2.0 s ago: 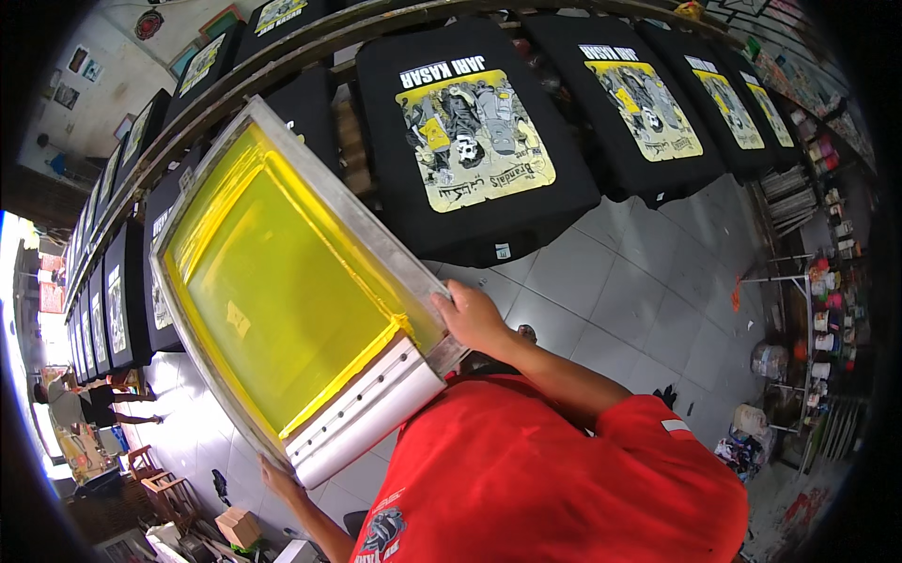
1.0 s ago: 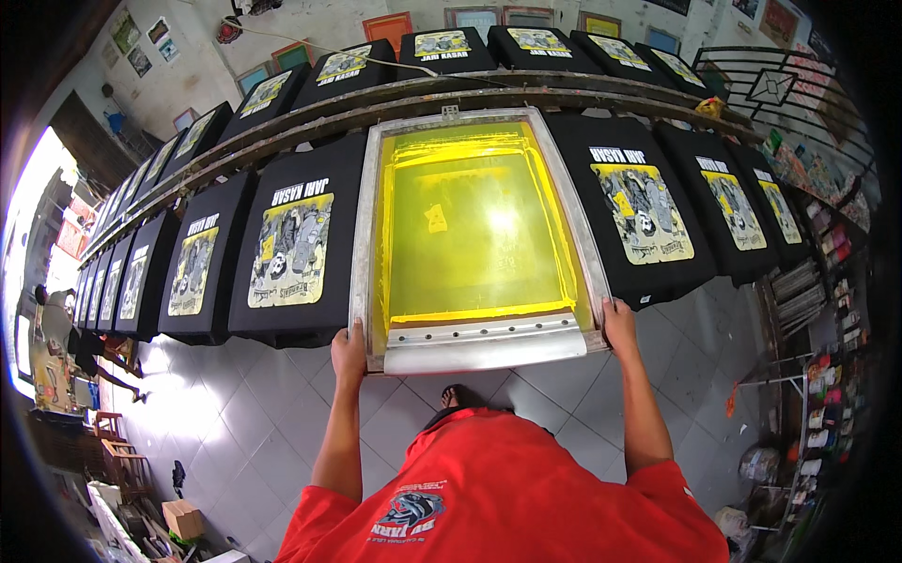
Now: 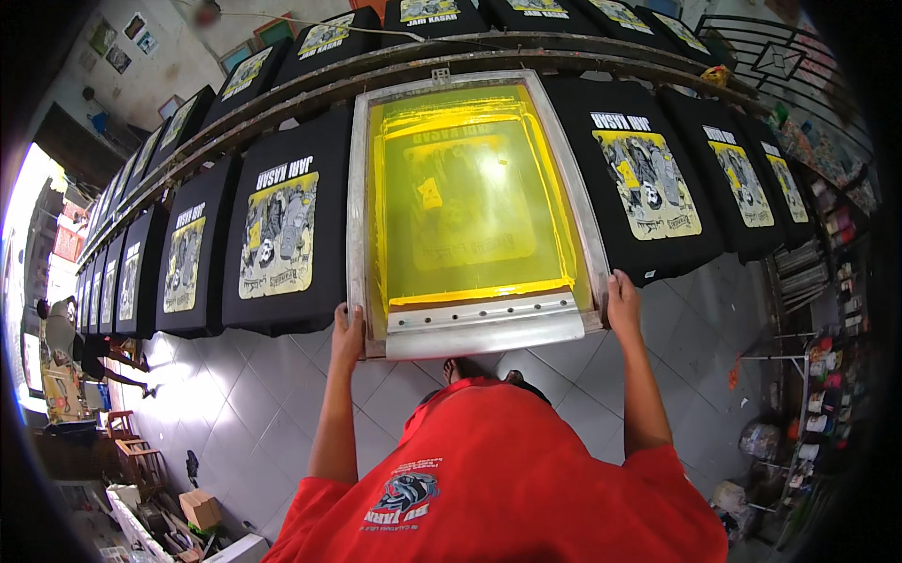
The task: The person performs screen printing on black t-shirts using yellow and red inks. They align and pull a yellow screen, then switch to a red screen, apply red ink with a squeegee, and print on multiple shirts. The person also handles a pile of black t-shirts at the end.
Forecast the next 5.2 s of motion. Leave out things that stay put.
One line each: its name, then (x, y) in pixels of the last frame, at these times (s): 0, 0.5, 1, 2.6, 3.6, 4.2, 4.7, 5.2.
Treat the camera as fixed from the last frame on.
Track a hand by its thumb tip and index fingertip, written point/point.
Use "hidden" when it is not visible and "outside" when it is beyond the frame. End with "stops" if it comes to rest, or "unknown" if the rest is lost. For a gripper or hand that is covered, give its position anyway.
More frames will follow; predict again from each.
aluminium-handled squeegee: (483, 327) (479, 333) (477, 314) (471, 223) (483, 326) (482, 315) (481, 316) (474, 256)
left hand: (357, 307)/(350, 306) (343, 328)/(359, 330) (399, 322)/(379, 283) (389, 238)/(392, 226) (408, 343)/(412, 323) (403, 339)/(412, 315) (401, 337)/(408, 315) (399, 273)/(407, 258)
right hand: (610, 281)/(617, 274) (567, 347)/(562, 319) (570, 312)/(563, 289) (558, 221)/(555, 209) (572, 316)/(563, 300) (576, 309)/(565, 290) (574, 312)/(562, 293) (558, 258)/(547, 234)

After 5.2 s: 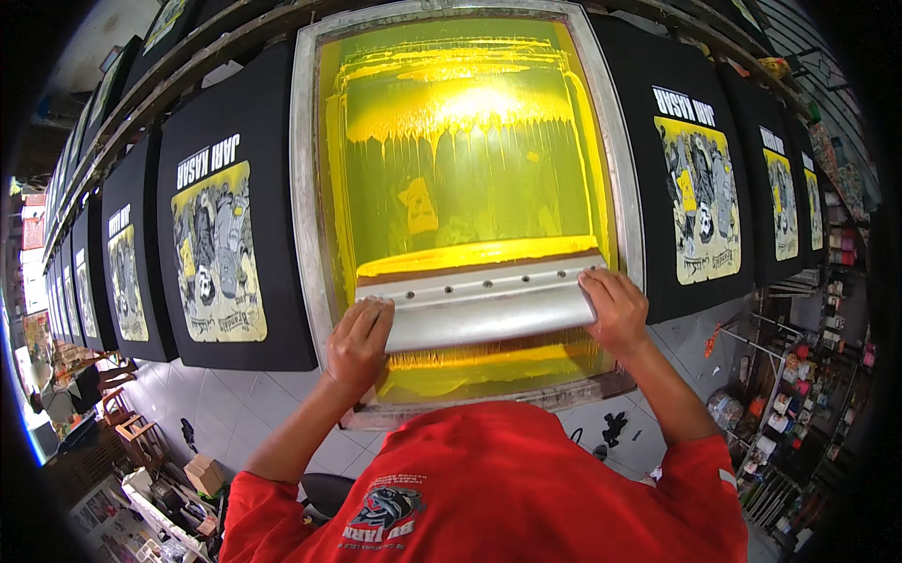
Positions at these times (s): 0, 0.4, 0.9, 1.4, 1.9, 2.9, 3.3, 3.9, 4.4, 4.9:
yellow printing screen: (462, 204) (462, 204) (462, 204) (462, 204) (462, 204) (462, 204) (462, 204) (462, 204) (466, 200) (286, 230)
aluminium-handled squeegee: (483, 304) (465, 92) (494, 156) (491, 518) (495, 518) (461, 57) (510, 275) (494, 540) (500, 481) (263, 520)
left hand: (379, 324)/(387, 303) (360, 180)/(373, 146) (337, 141)/(342, 127) (391, 417)/(400, 402) (394, 412)/(398, 395) (352, 97)/(355, 80) (338, 204)/(347, 177) (417, 418)/(414, 397) (321, 344)/(329, 349) (200, 366)/(215, 360)
right hand: (590, 304)/(585, 278) (569, 148)/(564, 125) (594, 124)/(597, 108) (583, 396)/(582, 383) (589, 386)/(587, 373) (552, 76)/(553, 58) (600, 172)/(598, 149) (570, 395)/(581, 373) (637, 315)/(630, 314) (509, 367)/(507, 354)

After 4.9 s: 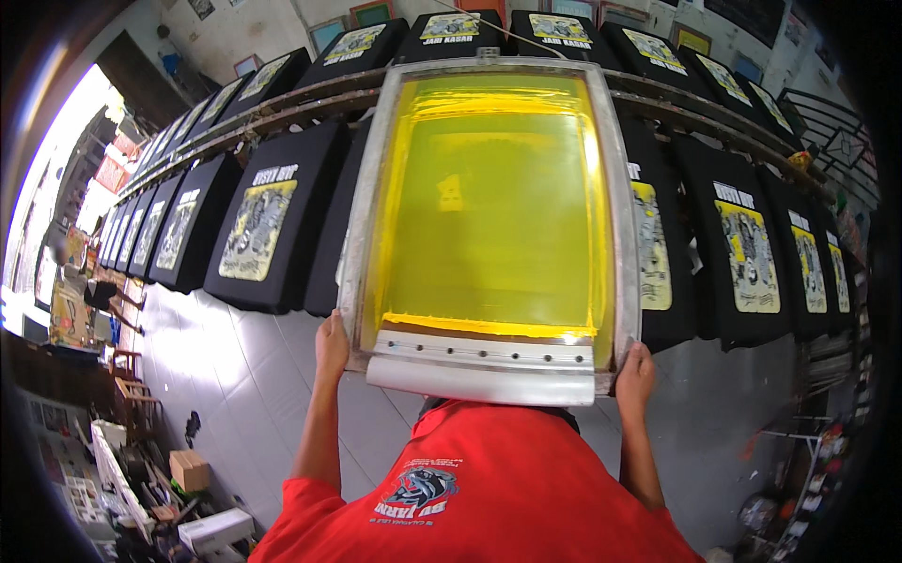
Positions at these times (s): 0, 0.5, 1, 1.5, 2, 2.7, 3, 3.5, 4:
yellow printing screen: (490, 218) (416, 205) (415, 211) (417, 207) (456, 136) stops
aluminium-handled squeegee: (482, 369) (341, 304) (347, 310) (382, 327) (544, 400) hidden hidden hidden hidden
left hand: (335, 311)/(345, 318) (286, 275)/(296, 284) (290, 270)/(293, 281) (283, 238)/(286, 238) (660, 458)/(671, 442) unknown
right hand: (637, 342)/(629, 345) (524, 295)/(522, 311) (518, 300)/(514, 314) (512, 306)/(523, 308) (645, 461)/(635, 456) (614, 560)/outside (704, 522)/(698, 528) (833, 390)/(831, 391) (815, 399)/(813, 400)

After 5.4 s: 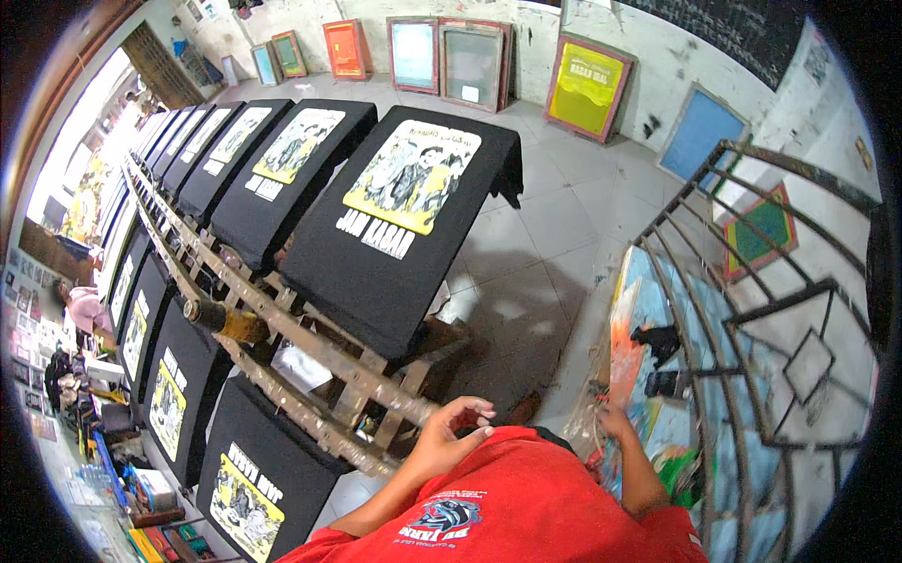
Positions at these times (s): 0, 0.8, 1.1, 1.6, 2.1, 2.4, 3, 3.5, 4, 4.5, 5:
red printing screen: (345, 49) (345, 49) (345, 49) (345, 49) (345, 49) (345, 49) (345, 49) (346, 41) (346, 41) (332, 47) (288, 36)
left hand: (490, 430)/(491, 408) (548, 105)/(544, 109) (513, 83)/(515, 89) (432, 46)/(428, 46) (372, 98)/(369, 104) (383, 129)/(387, 135) (276, 82)/(279, 84) (315, 67)/(316, 69) (308, 64)/(310, 66) (320, 66)/(323, 68) (315, 80)/(315, 87)
right hand: (594, 412)/(598, 411) (648, 256)/(650, 258) (618, 161)/(622, 164) (502, 68)/(504, 70) (485, 75)/(492, 77) (408, 39)/(411, 40) (352, 28)/(355, 27) (351, 28)/(354, 23) (351, 27)/(353, 20) (329, 33)/(332, 31) (293, 4)/(291, 6)

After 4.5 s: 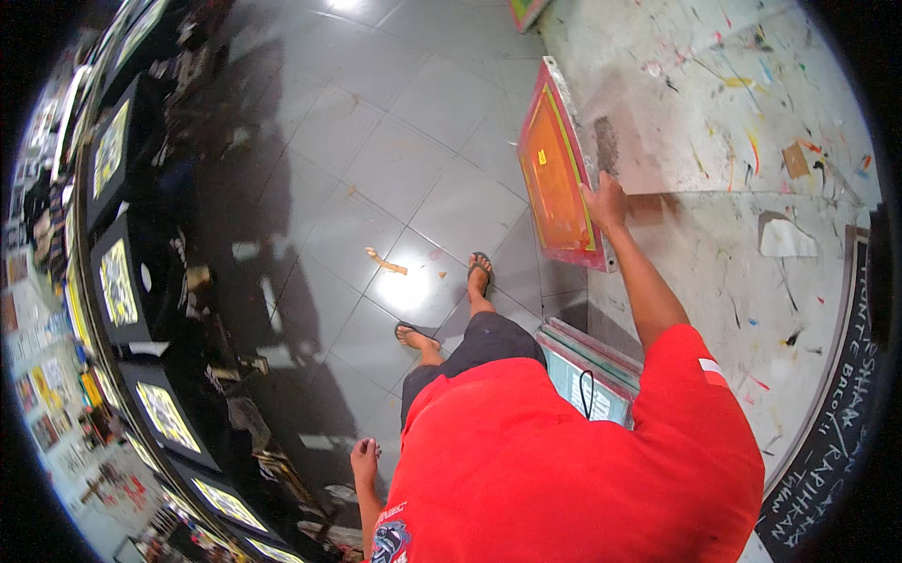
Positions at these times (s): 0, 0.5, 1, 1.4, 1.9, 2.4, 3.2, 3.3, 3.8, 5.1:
red printing screen: (558, 172) (399, 205) (287, 342) (327, 470) outside outside (475, 557) (471, 553) outside outside
left hand: (371, 438)/(374, 439) (362, 400)/(357, 397) (343, 496)/(343, 474) outside/(426, 556) outside outside outside outside outside outside
right hand: (583, 187)/(600, 180) (533, 288)/(523, 211) (251, 347)/(242, 317) (239, 430)/(240, 423) outside/(295, 561) outside outside outside outside outside

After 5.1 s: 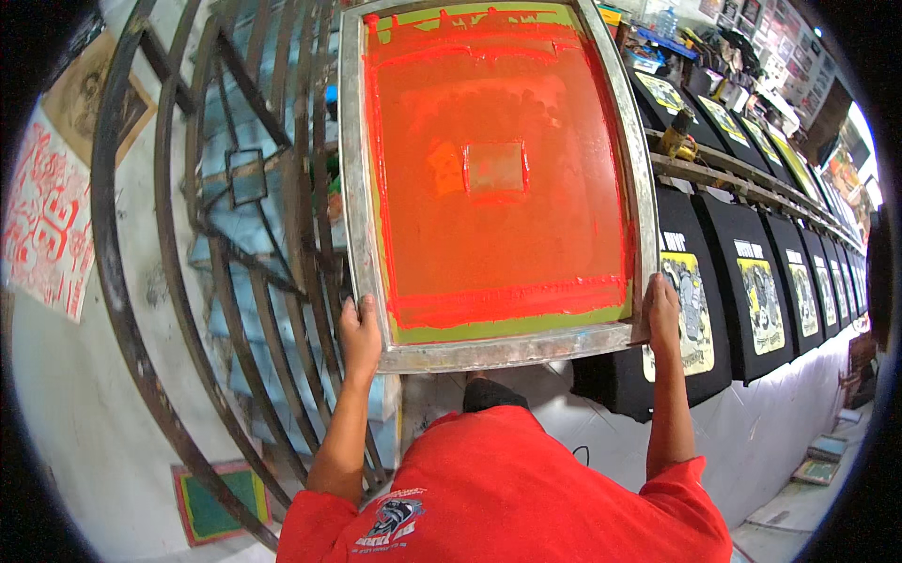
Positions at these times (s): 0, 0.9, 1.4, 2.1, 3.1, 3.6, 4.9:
red printing screen: (496, 180) (493, 77) (501, 52) (538, 35) (566, 43) (583, 44) (590, 69)
left hand: (369, 296)/(374, 299) (380, 104)/(385, 115) (402, 70)/(403, 84) (466, 36)/(470, 45) (520, 27)/(518, 36) (548, 27)/(549, 34) (625, 67)/(621, 74)
right hand: (659, 274)/(646, 286) (600, 144)/(589, 157) (577, 106)/(569, 115) (601, 85)/(597, 95) (588, 82)/(589, 94) (570, 70)/(571, 78) (523, 53)/(521, 62)

